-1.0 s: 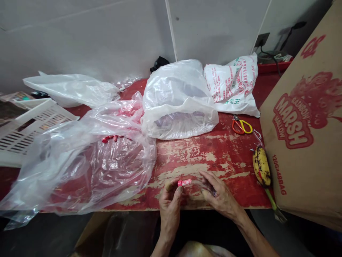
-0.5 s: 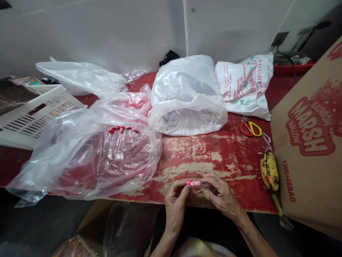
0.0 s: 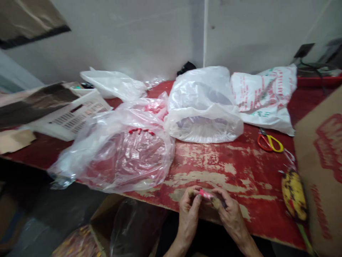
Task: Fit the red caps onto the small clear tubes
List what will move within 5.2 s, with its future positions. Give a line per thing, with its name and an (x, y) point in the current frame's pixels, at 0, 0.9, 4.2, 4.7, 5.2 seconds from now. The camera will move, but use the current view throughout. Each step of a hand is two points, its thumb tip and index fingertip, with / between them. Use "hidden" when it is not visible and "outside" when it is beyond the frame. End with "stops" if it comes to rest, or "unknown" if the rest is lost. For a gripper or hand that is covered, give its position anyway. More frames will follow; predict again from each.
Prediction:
red cap with pink stem: (205, 194) (197, 195) (200, 197) (198, 207) (201, 214)
small clear tube: (216, 199) (210, 197) (212, 202) (213, 208) (214, 214)
left hand: (202, 194)/(202, 192) (192, 194)/(194, 195) (195, 195)/(195, 197) (192, 208)/(195, 205) (196, 212)/(199, 213)
right hand: (212, 197)/(209, 193) (208, 199)/(208, 197) (211, 206)/(208, 197) unknown

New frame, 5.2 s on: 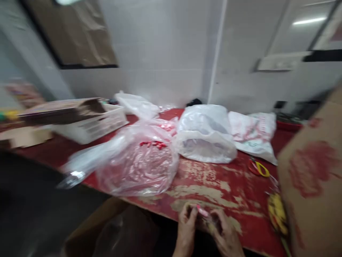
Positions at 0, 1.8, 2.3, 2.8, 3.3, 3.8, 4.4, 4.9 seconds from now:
red cap with pink stem: (202, 211) hidden hidden (202, 208) (200, 199) (200, 197) (198, 198) (197, 197)
small clear tube: (211, 218) hidden hidden (208, 217) (210, 206) (208, 204) (207, 204) (205, 202)

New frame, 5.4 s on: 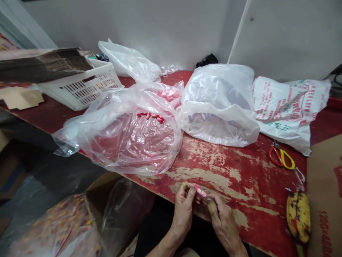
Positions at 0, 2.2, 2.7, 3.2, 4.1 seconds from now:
red cap with pink stem: (200, 191) hidden hidden (205, 168) (205, 168)
small clear tube: (209, 198) hidden hidden hidden (217, 173)
red cap with pink stem: hidden hidden hidden (182, 167) (211, 193)
small clear tube: hidden hidden hidden (214, 168) (225, 199)
right hand: (210, 201)/(204, 198) (198, 120)/(197, 123) unknown

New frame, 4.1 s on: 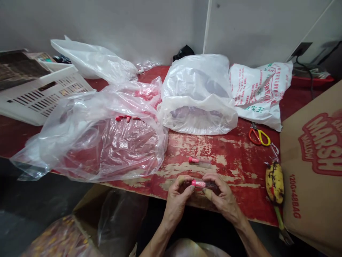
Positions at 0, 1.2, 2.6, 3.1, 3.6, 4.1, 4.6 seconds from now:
red cap with pink stem: (198, 183) (194, 186) stops
small clear tube: (211, 186) (204, 190) (200, 188) (199, 190) (199, 190) stops
left hand: (194, 186)/(192, 181) (188, 186)/(189, 182) (186, 183)/(185, 179) stops
right hand: (206, 189)/(202, 182) (201, 190)/(200, 176) (199, 191)/(199, 176) (202, 188)/(199, 177) (201, 192)/(201, 177) (201, 190)/(199, 181) (199, 193)/(198, 178)

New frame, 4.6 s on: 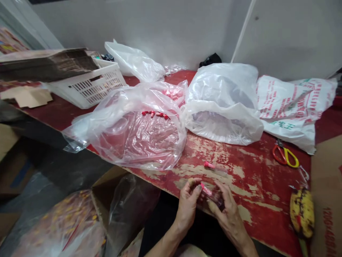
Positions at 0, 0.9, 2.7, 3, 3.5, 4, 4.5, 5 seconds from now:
red cap with pink stem: (206, 189) (208, 188) (212, 178) stops
small clear tube: (216, 198) (218, 196) (221, 184) stops
red cap with pink stem: hidden hidden hidden (196, 160) (196, 161) (188, 154) (174, 158) (154, 151)
small clear tube: hidden hidden hidden hidden hidden hidden (218, 183) (189, 198)
right hand: (213, 198)/(213, 183) (217, 193)/(214, 183) (228, 187)/(224, 177) (233, 152)/(228, 146) (228, 122)/(230, 121) (232, 125)/(233, 123) (221, 187)/(216, 178) (190, 204)/(187, 194)

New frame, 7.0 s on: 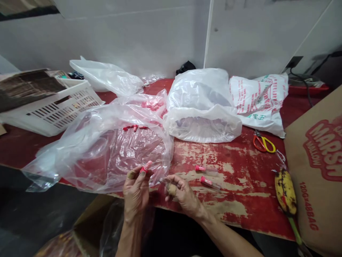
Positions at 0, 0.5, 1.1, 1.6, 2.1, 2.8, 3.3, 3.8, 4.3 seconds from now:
red cap with pink stem: (146, 168) (178, 190) (178, 190) (176, 192) (173, 194) (180, 196) (198, 199) (198, 200) (200, 202)
small clear tube: (168, 181) (209, 161) (204, 161) hidden hidden (193, 196) (210, 202) (211, 202) (212, 204)
left hand: (146, 171)/(141, 168) (176, 193)/(171, 187) (175, 193)/(172, 188) (173, 195)/(171, 189) (171, 198)/(169, 192) (177, 200)/(173, 191) (195, 202)/(193, 194) (194, 204)/(192, 195) (195, 205)/(194, 197)
right hand: (165, 186)/(164, 182) (208, 164)/(204, 158) (202, 164)/(200, 162) (188, 165)/(187, 165) (149, 161)/(149, 159) (196, 199)/(187, 191) (205, 200)/(203, 203) (208, 205)/(206, 200) (212, 204)/(211, 210)

